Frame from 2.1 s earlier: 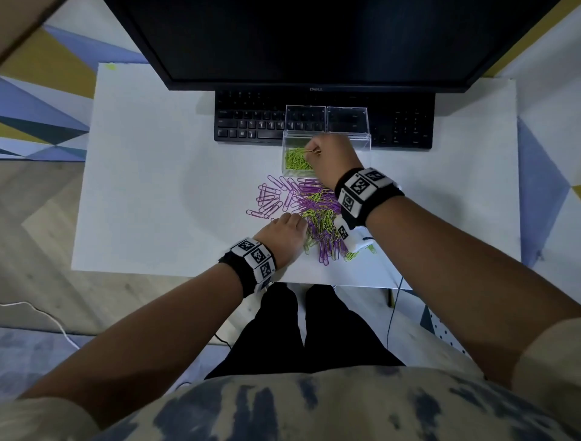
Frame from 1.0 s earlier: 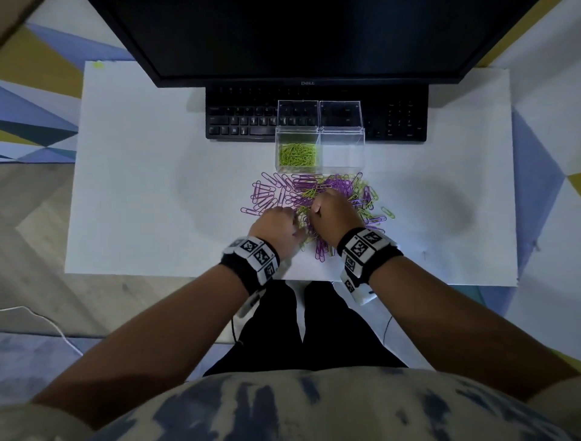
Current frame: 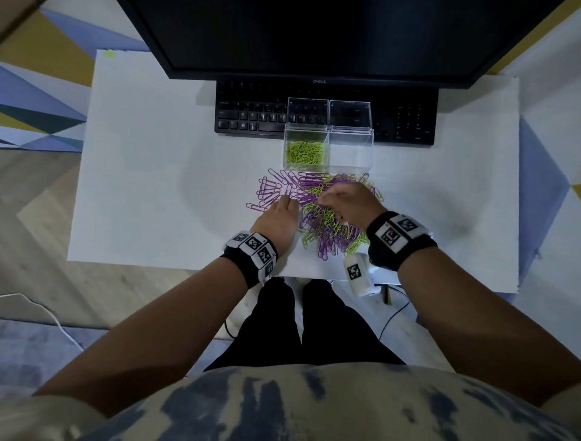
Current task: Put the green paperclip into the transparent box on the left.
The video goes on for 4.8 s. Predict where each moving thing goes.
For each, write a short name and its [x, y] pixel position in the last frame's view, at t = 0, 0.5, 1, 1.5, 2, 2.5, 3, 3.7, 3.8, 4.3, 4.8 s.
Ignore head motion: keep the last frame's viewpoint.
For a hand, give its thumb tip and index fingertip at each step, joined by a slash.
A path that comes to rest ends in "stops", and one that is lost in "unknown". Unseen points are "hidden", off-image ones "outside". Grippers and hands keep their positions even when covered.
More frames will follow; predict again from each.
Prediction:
small bunch of green paperclips: hidden [271, 195] hidden hidden hidden [283, 184] hidden hidden hidden hidden hidden
left hand: [290, 216]/[296, 205] [267, 196]/[276, 189] [313, 240]/[296, 235] [307, 229]/[299, 220] [295, 228]/[295, 216] [279, 186]/[279, 188] [300, 138]/[301, 134] [294, 229]/[291, 224] [295, 229]/[291, 223] [290, 217]/[292, 215] [313, 229]/[310, 221]
right hand: [321, 199]/[321, 205] [303, 228]/[304, 228] [337, 197]/[338, 199] [326, 214]/[338, 220] [325, 215]/[330, 218] [317, 139]/[316, 141] [327, 150]/[320, 148] [318, 209]/[323, 209] [323, 209]/[325, 213] [331, 205]/[327, 195] [327, 211]/[328, 213]

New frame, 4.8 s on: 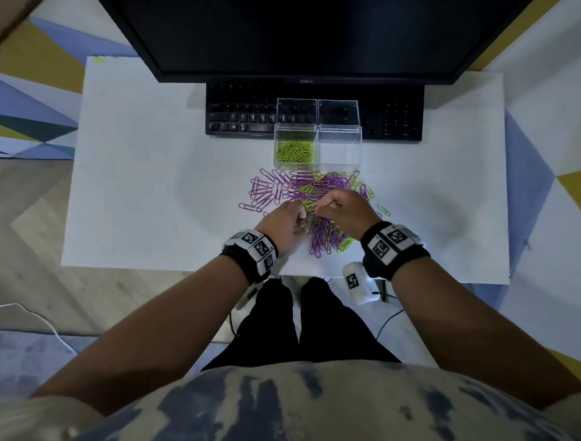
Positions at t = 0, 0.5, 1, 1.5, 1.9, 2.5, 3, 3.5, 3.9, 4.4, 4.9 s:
small bunch of green paperclips: hidden hidden hidden [322, 213] [323, 208] [310, 213] [321, 207] [341, 204] [314, 133] hidden hidden
left hand: [305, 227]/[302, 220] [286, 219]/[281, 222] [266, 210]/[277, 214] [263, 218]/[264, 215] [280, 221]/[279, 217] [262, 193]/[260, 200] [278, 194]/[284, 204] [296, 209]/[296, 207] [278, 191]/[275, 200] [284, 147]/[283, 152] [299, 144]/[305, 134]
right hand: [318, 209]/[319, 211] [308, 220]/[306, 221] [291, 225]/[297, 224] [307, 221]/[304, 213] [312, 194]/[313, 201] [307, 213]/[307, 208] [310, 207]/[311, 211] [334, 193]/[321, 191] [307, 135]/[298, 134] [317, 158]/[312, 161] [314, 192]/[310, 190]

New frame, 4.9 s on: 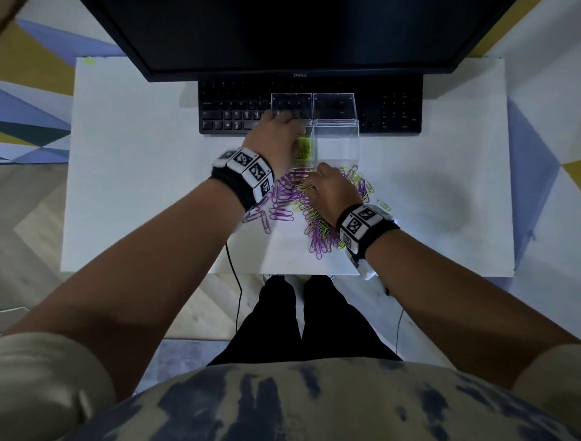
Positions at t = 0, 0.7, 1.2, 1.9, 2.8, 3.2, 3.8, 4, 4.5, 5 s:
green paperclip: hidden hidden hidden hidden hidden [289, 196] hidden hidden hidden [267, 195]
left hand: [295, 141]/[301, 130] [279, 199]/[281, 196] [253, 188]/[264, 185] [298, 203]/[296, 198] [288, 193]/[281, 195] [286, 203]/[283, 199] [290, 202]/[285, 200] [298, 202]/[290, 195] [283, 196]/[283, 201] [258, 205]/[274, 183]
right hand: [312, 189]/[308, 187] [320, 193]/[317, 179] [317, 192]/[305, 191] [314, 191]/[311, 194] [312, 193]/[303, 188] [293, 196]/[290, 194] [310, 192]/[303, 195] [314, 194]/[310, 197] [313, 199]/[307, 199] [299, 200]/[300, 203]

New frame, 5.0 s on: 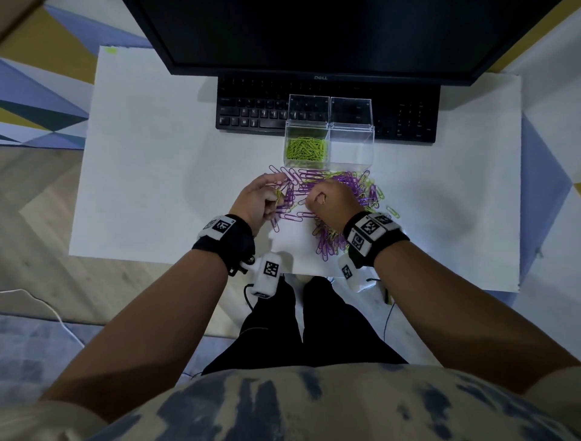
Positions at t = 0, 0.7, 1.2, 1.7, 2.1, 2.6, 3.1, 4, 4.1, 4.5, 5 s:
left hand: [269, 203]/[286, 182] [290, 204]/[292, 204] [291, 200]/[286, 193] [294, 143]/[292, 148] [315, 141]/[315, 133] [310, 188]/[314, 178] [296, 192]/[299, 193] [304, 180]/[307, 172] [302, 177]/[303, 174] [283, 177]/[283, 180] [272, 181]/[270, 178]
right hand: [310, 201]/[310, 204] [332, 202]/[330, 206] [332, 211]/[331, 213] [339, 196]/[335, 194] [351, 139]/[340, 141] [316, 140]/[296, 138] [346, 198]/[336, 187] [333, 183]/[324, 174] [334, 182]/[328, 184] [345, 180]/[341, 187] [340, 182]/[326, 179]

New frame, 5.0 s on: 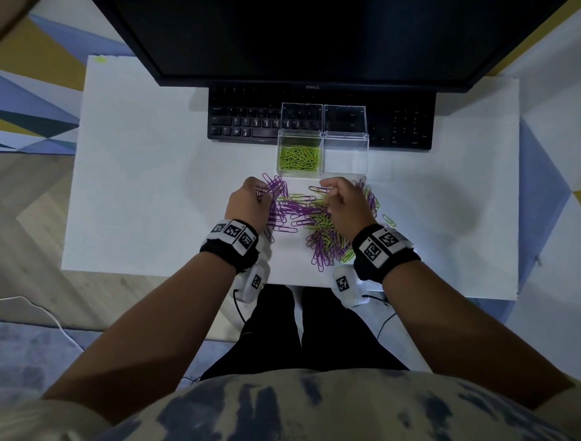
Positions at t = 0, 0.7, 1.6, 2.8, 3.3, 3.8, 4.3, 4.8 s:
left hand: [266, 191]/[263, 188] [277, 190]/[269, 182] [259, 181]/[258, 185] [256, 188]/[255, 191] [252, 192]/[266, 188] [300, 199]/[299, 194] [303, 198]/[304, 193] [289, 206]/[287, 198]
right hand: [334, 192]/[320, 188] [332, 188]/[322, 183] [305, 190]/[305, 193] [312, 198]/[312, 196] [338, 190]/[330, 187] [340, 190]/[330, 185] [343, 193]/[339, 192] [335, 197]/[331, 196]

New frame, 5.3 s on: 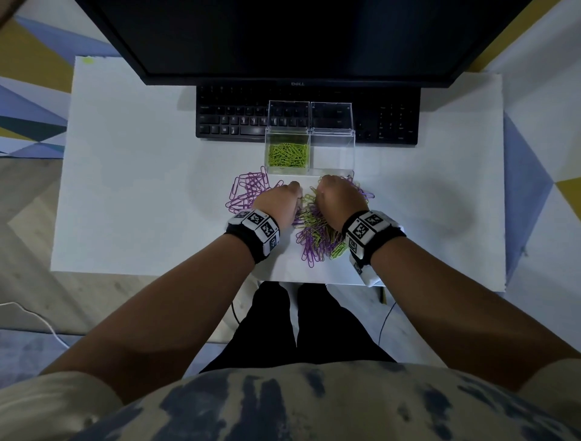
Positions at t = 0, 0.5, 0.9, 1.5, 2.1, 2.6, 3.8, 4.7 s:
green paperclip: hidden hidden hidden hidden hidden hidden [313, 208] [289, 197]
left hand: [293, 202]/[297, 194] [295, 200]/[293, 187] [285, 203]/[293, 187] [288, 130]/[294, 130] [273, 195]/[277, 196] [265, 203]/[267, 200] [278, 197]/[273, 183] [283, 198]/[297, 199]
right hand: [323, 191]/[324, 191] [309, 153]/[307, 157] [296, 146]/[287, 148] [317, 195]/[313, 193] [316, 189]/[308, 183] [287, 204]/[292, 203] [305, 210]/[305, 213] [297, 201]/[294, 203]

